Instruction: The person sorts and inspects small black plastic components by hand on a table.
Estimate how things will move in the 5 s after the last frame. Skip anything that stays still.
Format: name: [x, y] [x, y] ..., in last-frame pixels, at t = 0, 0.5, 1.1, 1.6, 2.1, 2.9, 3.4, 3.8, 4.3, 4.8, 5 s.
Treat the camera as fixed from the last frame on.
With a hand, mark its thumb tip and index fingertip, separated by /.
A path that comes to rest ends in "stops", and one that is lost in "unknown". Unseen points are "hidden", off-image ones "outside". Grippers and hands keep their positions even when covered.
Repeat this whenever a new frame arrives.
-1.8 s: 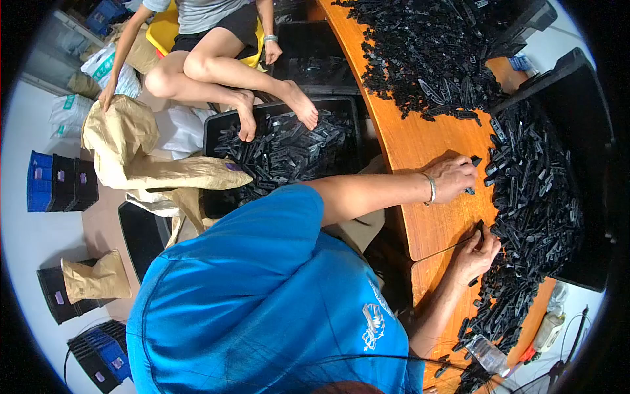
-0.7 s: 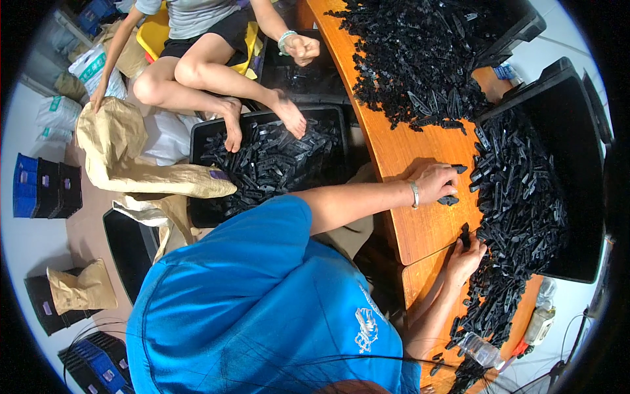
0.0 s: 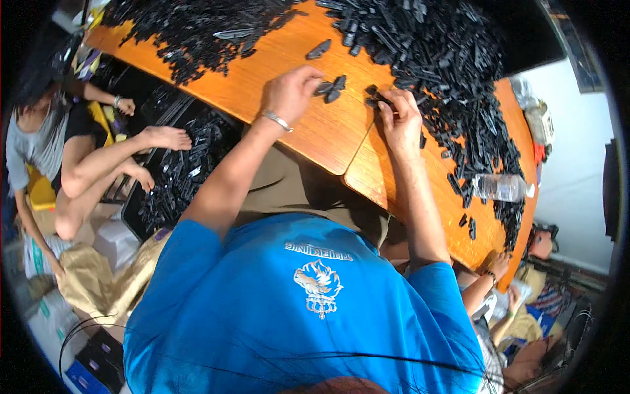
long black plastic buckle body: [323, 89] [320, 89] [314, 91] [325, 112] [317, 118] [327, 131] stops
long black plastic buckle body: [336, 89] [336, 89] [336, 89] [336, 89] [336, 89] [340, 95] [329, 98] [335, 104] [330, 101] stops
small black plastic clip: [372, 101] [366, 111] [361, 108] [362, 123] [338, 120] hidden hidden hidden hidden hidden hidden
small black plastic clip: hidden hidden hidden hidden hidden [385, 106] [377, 114] [373, 127] [371, 128] hidden hidden
small black plastic clip: hidden hidden hidden hidden hidden hidden hidden hidden [384, 112] [353, 110] [349, 106]
left hand: [318, 83]/[319, 79] [313, 86]/[316, 82] [305, 87]/[310, 79] [311, 114]/[323, 102] [307, 122]/[309, 112] [343, 93]/[333, 75] [325, 88]/[325, 82] [329, 108]/[330, 99] [319, 105]/[319, 95] stops
right hand: [381, 105]/[383, 95] [367, 115]/[369, 106] [359, 114]/[359, 103] [362, 130]/[368, 119] [342, 129]/[341, 115] [386, 114]/[393, 102] [379, 121]/[379, 112] [372, 134]/[370, 122] [378, 120]/[384, 106] [349, 116]/[354, 105] [349, 115]/[351, 102]

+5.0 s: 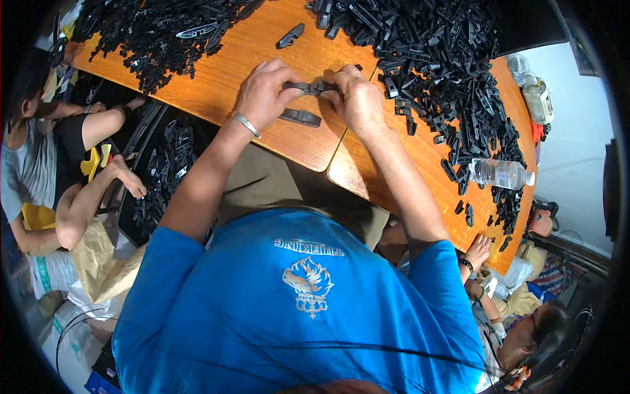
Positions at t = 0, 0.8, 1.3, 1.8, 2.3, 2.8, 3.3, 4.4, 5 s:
long black plastic buckle body: [300, 117] [300, 117] [288, 124] hidden hidden hidden hidden hidden hidden
long black plastic buckle body: [303, 88] [302, 86] [287, 120] hidden hidden hidden hidden hidden hidden
long black plastic buckle body: [290, 35] [290, 35] [290, 35] [290, 35] [298, 32] [286, 65] [301, 94] [307, 113] [315, 125]
small black plastic clip: [326, 87] [311, 83] hidden hidden hidden hidden hidden hidden hidden
small black plastic clip: hidden hidden [360, 114] [364, 126] [347, 132] [347, 131] [337, 96] [305, 103] hidden
small black plastic clip: [354, 70] [354, 70] [354, 70] [354, 70] [354, 70] [354, 70] [354, 70] [354, 70] [344, 84]
left hand: [295, 92]/[296, 81] [296, 89]/[295, 81] [289, 127]/[295, 106] [190, 131]/[188, 117] [299, 40]/[296, 26] [271, 67]/[268, 54] [285, 90]/[287, 79] [285, 103]/[286, 93] [322, 27]/[335, 4]
right hand: [326, 96]/[327, 82] [312, 92]/[311, 78] [352, 125]/[357, 104] [370, 134]/[359, 118] [350, 137]/[348, 128] [353, 139]/[350, 126] [332, 106]/[337, 92] [302, 116]/[305, 102] [347, 90]/[342, 77]

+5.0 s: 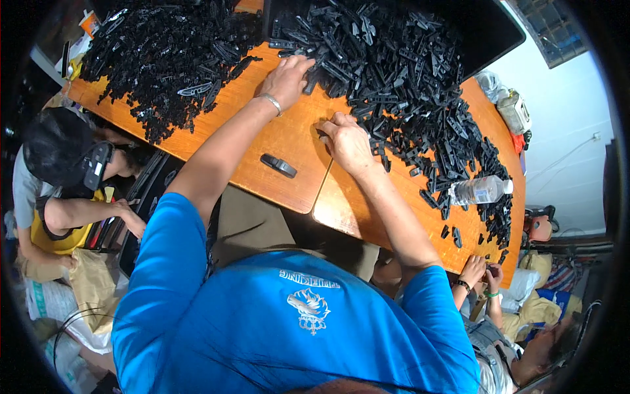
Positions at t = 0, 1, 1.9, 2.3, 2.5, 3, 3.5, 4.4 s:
long black plastic buckle body: hidden [286, 137] [279, 166] stops
long black plastic buckle body: hidden [287, 113] [287, 113] [290, 114] [295, 113] [301, 125] stops
small black plastic clip: [323, 133] [305, 138] hidden hidden hidden hidden hidden hidden
small black plastic clip: hidden hidden hidden hidden hidden [334, 126] [324, 130] [320, 127]
left hand: [301, 82]/[311, 60] [275, 140]/[277, 127] [274, 128]/[275, 118] [288, 120]/[284, 110] [296, 119]/[291, 107] [290, 120]/[299, 111] [288, 127]/[288, 117] [290, 131]/[289, 123]
right hand: [327, 138]/[321, 126] [308, 146]/[311, 134] [340, 141]/[347, 134] [347, 127]/[357, 126] [322, 132]/[337, 129] [336, 134]/[336, 122] [322, 139]/[323, 127] [320, 135]/[321, 126]

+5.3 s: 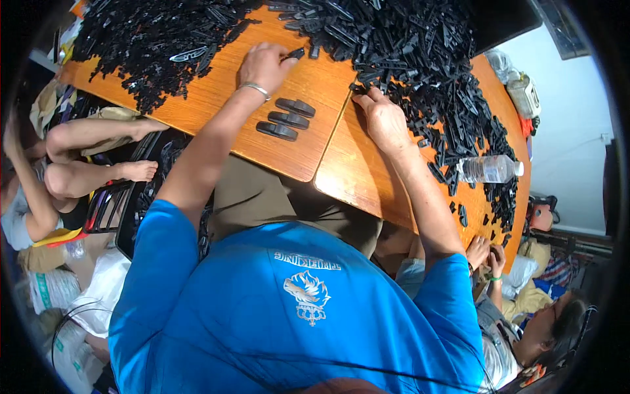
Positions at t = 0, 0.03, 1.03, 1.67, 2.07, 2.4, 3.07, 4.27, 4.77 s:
long black plastic buckle body: [293, 54] [294, 56] [285, 76] [285, 73] [281, 70] [285, 86] hidden hidden hidden
small black plastic clip: [358, 90] [357, 90] [337, 98] [308, 72] [294, 70] hidden hidden hidden hidden
left hand: [286, 58]/[281, 51] [288, 58]/[283, 50] [278, 68]/[290, 61] [283, 81]/[281, 71] [285, 77]/[282, 69] [283, 86]/[284, 76] [188, 200]/[180, 187] [324, 50]/[335, 33] [305, 88]/[317, 66]
right hand: [364, 111]/[358, 100] [364, 110]/[358, 100] [327, 108]/[336, 98] [308, 80]/[313, 68] [297, 78]/[297, 65] [309, 88]/[309, 84] [317, 92]/[319, 88] [315, 96]/[317, 95] [352, 86]/[356, 78]

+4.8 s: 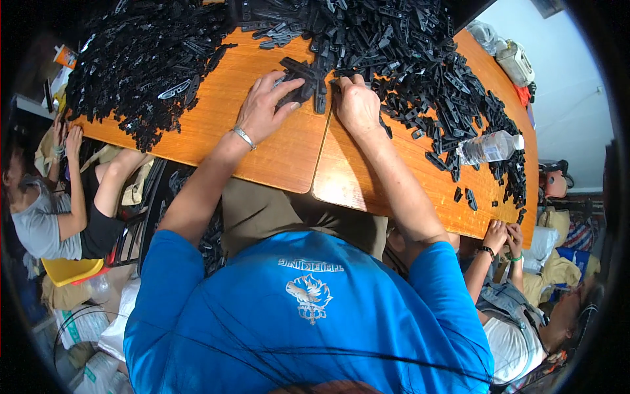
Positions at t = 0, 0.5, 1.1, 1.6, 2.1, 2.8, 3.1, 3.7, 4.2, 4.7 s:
long black plastic buckle body: hidden [279, 111] [278, 111] [281, 113] [291, 108] [277, 143] [281, 139] [207, 177] hidden hidden
long black plastic buckle body: hidden hidden hidden hidden hidden [276, 117] [276, 117] [276, 117] [284, 117] [280, 151]
small black plastic clip: hidden [337, 101] [314, 125] [310, 120] [305, 119] [296, 139] [295, 136] hidden hidden hidden
small black plastic clip: hidden hidden hidden hidden hidden hidden hidden hidden [346, 129] [327, 135]
left hand: [292, 104]/[300, 81] [282, 95]/[280, 84] [269, 94]/[268, 92] [277, 110]/[278, 83] [291, 124]/[294, 90] [269, 150]/[266, 139] [270, 148]/[268, 139] [202, 182]/[202, 169] [281, 123]/[276, 115] [278, 154]/[279, 140]
right hand: [339, 94]/[342, 85] [336, 108]/[340, 95] [322, 130]/[321, 121] [310, 128]/[314, 115] [299, 129]/[305, 115] [300, 147]/[299, 135] [302, 139]/[296, 127] [319, 132]/[324, 126] [348, 134]/[348, 123] [329, 145]/[331, 132]

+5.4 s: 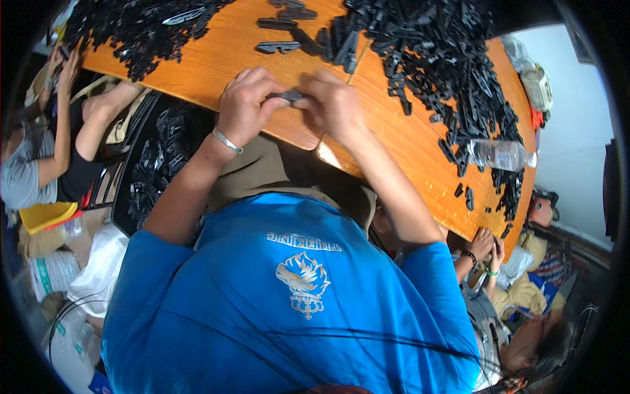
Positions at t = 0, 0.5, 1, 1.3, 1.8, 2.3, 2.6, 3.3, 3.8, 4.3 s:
long black plastic buckle body: [277, 46] [277, 46] [277, 46] [277, 46] [277, 46] [277, 46] [277, 46] [277, 46] [274, 48] [301, 90]
small black plastic clip: hidden hidden [396, 107] [383, 114] [372, 122] [327, 92] [323, 89] hidden hidden hidden
small black plastic clip: hidden hidden hidden hidden hidden hidden hidden [389, 89] [380, 106] [361, 118]
left hand: [278, 100]/[276, 91] [164, 145]/[164, 130] [336, 54]/[329, 37] [350, 51]/[345, 32] [306, 93]/[304, 78] [293, 96]/[292, 83] [297, 95]/[296, 86] [166, 152]/[166, 140] [267, 54]/[268, 38] [291, 90]/[292, 81]
right hand: [303, 101]/[304, 89] [388, 112]/[397, 104] [395, 113]/[401, 107] [383, 122]/[390, 118] [372, 131]/[374, 119] [330, 102]/[331, 88] [327, 98]/[325, 83] [391, 101]/[391, 91] [384, 115]/[382, 99] [363, 121]/[363, 111]

